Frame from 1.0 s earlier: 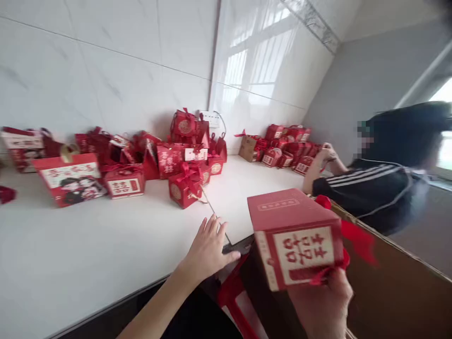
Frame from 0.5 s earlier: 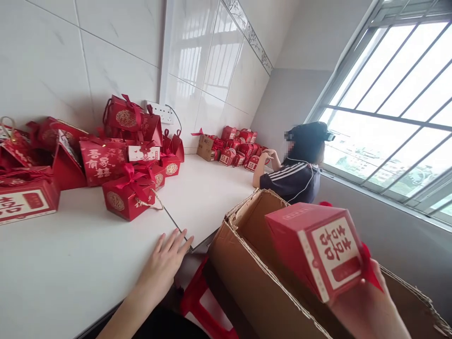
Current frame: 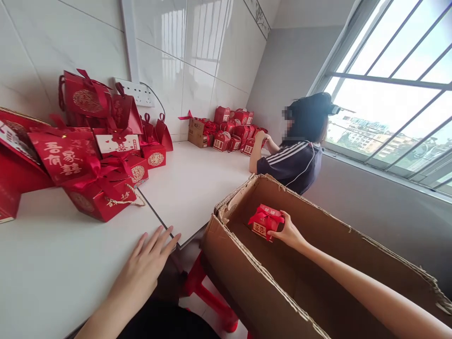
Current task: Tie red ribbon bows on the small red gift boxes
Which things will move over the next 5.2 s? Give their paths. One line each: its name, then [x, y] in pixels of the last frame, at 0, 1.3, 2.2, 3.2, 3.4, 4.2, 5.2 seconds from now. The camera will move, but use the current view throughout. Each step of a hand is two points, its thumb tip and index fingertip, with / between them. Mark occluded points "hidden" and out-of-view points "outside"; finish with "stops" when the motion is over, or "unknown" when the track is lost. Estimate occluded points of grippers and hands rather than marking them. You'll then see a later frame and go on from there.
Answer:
red gift box with cream double-happiness label: [266, 221] [243, 228] stops
red gift box with gold rope handle: [100, 191] [100, 191] [76, 283] [74, 280] [75, 283] hidden [76, 301]
red satin ribbon: [102, 176] [102, 176] [90, 249] [77, 254] [74, 254] outside [81, 274]
left hand: [144, 266]/[178, 236] [167, 263]/[180, 239] outside [16, 307]/outside unknown
right hand: [268, 229]/[278, 210] [219, 211]/[220, 208] [61, 321]/[109, 242] [90, 277]/[106, 285] [170, 209]/[175, 222] [92, 101]/[63, 158] [86, 265]/[87, 272]

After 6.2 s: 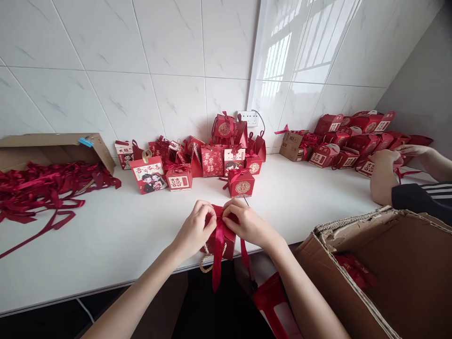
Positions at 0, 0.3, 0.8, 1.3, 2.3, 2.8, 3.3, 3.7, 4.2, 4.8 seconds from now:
red satin ribbon: [220, 223] [221, 224] [221, 220] [227, 218] [217, 203] [216, 210] [218, 211] [216, 212] [214, 212] [210, 209]
left hand: [213, 215]/[214, 219] [217, 217]/[218, 218] [215, 212]/[215, 216] [219, 214]/[219, 217] [187, 193]/[185, 198] [175, 197]/[170, 201] [173, 201]/[168, 206] [167, 192]/[161, 198] [181, 186]/[177, 194] [187, 175]/[185, 182]
right hand: [226, 218]/[224, 221] [225, 213]/[223, 219] [224, 219]/[224, 222] [227, 223]/[236, 224] [251, 194]/[246, 200] [279, 198]/[277, 203] [283, 195]/[278, 216] [228, 224]/[237, 235] [269, 214]/[275, 233] [230, 214]/[236, 221]

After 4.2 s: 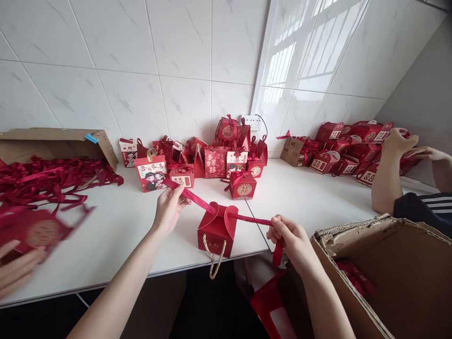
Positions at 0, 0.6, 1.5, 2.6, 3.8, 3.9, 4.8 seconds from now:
red gift box with gold rope handle: [218, 231] [217, 230] [207, 236] [183, 243] stops
red satin ribbon: [218, 212] [214, 209] [201, 211] [185, 216] [193, 206] [195, 204] [192, 172]
left hand: [187, 185]/[182, 193] [194, 174]/[191, 182] [184, 157]/[181, 161] [150, 158]/[147, 167] [170, 157]/[168, 171] [170, 160]/[172, 168] [179, 155]/[181, 149]
right hand: [272, 216]/[277, 235] [234, 215]/[238, 222] [222, 228]/[231, 235] [232, 192]/[240, 200] [206, 176]/[202, 177] [204, 173]/[201, 173] [202, 161]/[203, 170]

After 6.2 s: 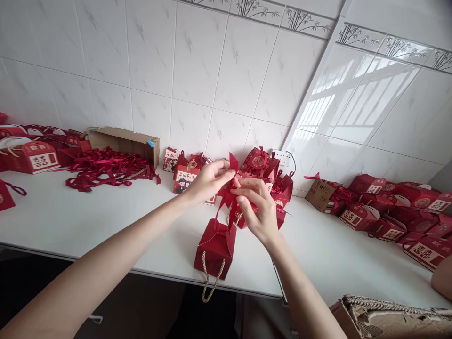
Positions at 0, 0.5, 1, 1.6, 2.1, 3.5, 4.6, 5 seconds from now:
red satin ribbon: [230, 196] [239, 201] [241, 211] [224, 223] [218, 234] [219, 241] [218, 231] [216, 230]
left hand: [242, 172]/[236, 177] [249, 191]/[249, 194] [244, 194]/[246, 201] [186, 200]/[179, 207] [173, 222]/[168, 212] [204, 237]/[191, 250] [211, 228]/[206, 235] [202, 227]/[211, 229]
right hand: [238, 196]/[231, 195] [241, 198]/[246, 195] [253, 186]/[243, 193] [281, 226]/[288, 229] [269, 261]/[280, 250] [246, 240]/[248, 256] [224, 230]/[225, 222] [223, 229]/[222, 227]

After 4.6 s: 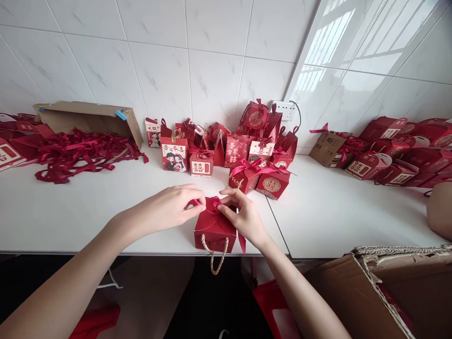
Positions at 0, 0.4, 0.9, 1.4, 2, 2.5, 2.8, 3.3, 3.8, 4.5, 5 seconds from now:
red satin ribbon: [214, 205] [212, 205] [212, 205] [213, 203] [216, 205] [218, 205] [220, 207] [219, 206] [220, 212] [221, 215] [225, 222]
left hand: [202, 206]/[199, 214] [192, 207]/[203, 206] [198, 211]/[198, 216] [219, 192]/[220, 194] [212, 207]/[210, 211] [220, 208]/[220, 214] [219, 201]/[221, 212] [216, 201]/[217, 214] [207, 206]/[203, 215] [208, 213]/[204, 220] [209, 217]/[206, 226]
right hand: [219, 205]/[219, 196] [218, 204]/[217, 201] [216, 204]/[216, 201] [217, 210]/[222, 199] [222, 209]/[229, 213] [225, 207]/[227, 211] [228, 206]/[226, 208] [225, 209]/[224, 212] [244, 212]/[234, 216] [226, 220]/[229, 219] [231, 218]/[245, 234]

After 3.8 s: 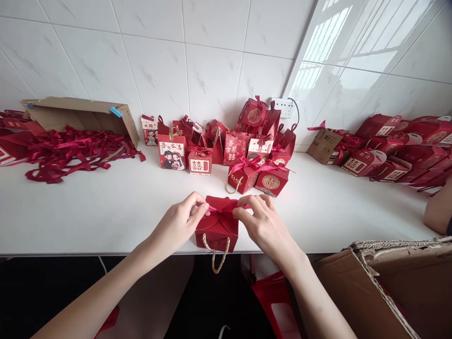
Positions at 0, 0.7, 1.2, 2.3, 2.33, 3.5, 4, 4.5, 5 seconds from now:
red gift box with gold rope handle: [217, 227] [218, 228] [223, 232] [227, 235] [227, 235] [232, 238] [220, 231] [228, 221] [225, 225]
red satin ribbon: [220, 210] [222, 213] [225, 219] [230, 223] [230, 223] [239, 216] [229, 218] [230, 212] [224, 216]
left hand: [208, 204]/[204, 214] [208, 212]/[205, 218] [210, 215]/[207, 225] [205, 220]/[205, 230] [204, 219]/[205, 227] [235, 221]/[230, 227] [219, 213]/[223, 213] [215, 210]/[214, 210] [211, 203]/[208, 213]
right hand: [245, 210]/[235, 214] [227, 218]/[229, 217] [232, 216]/[246, 232] [254, 227]/[260, 227] [256, 222]/[261, 221] [243, 205]/[248, 213] [239, 212]/[247, 224] [230, 242]/[231, 257] [246, 261]/[250, 279]

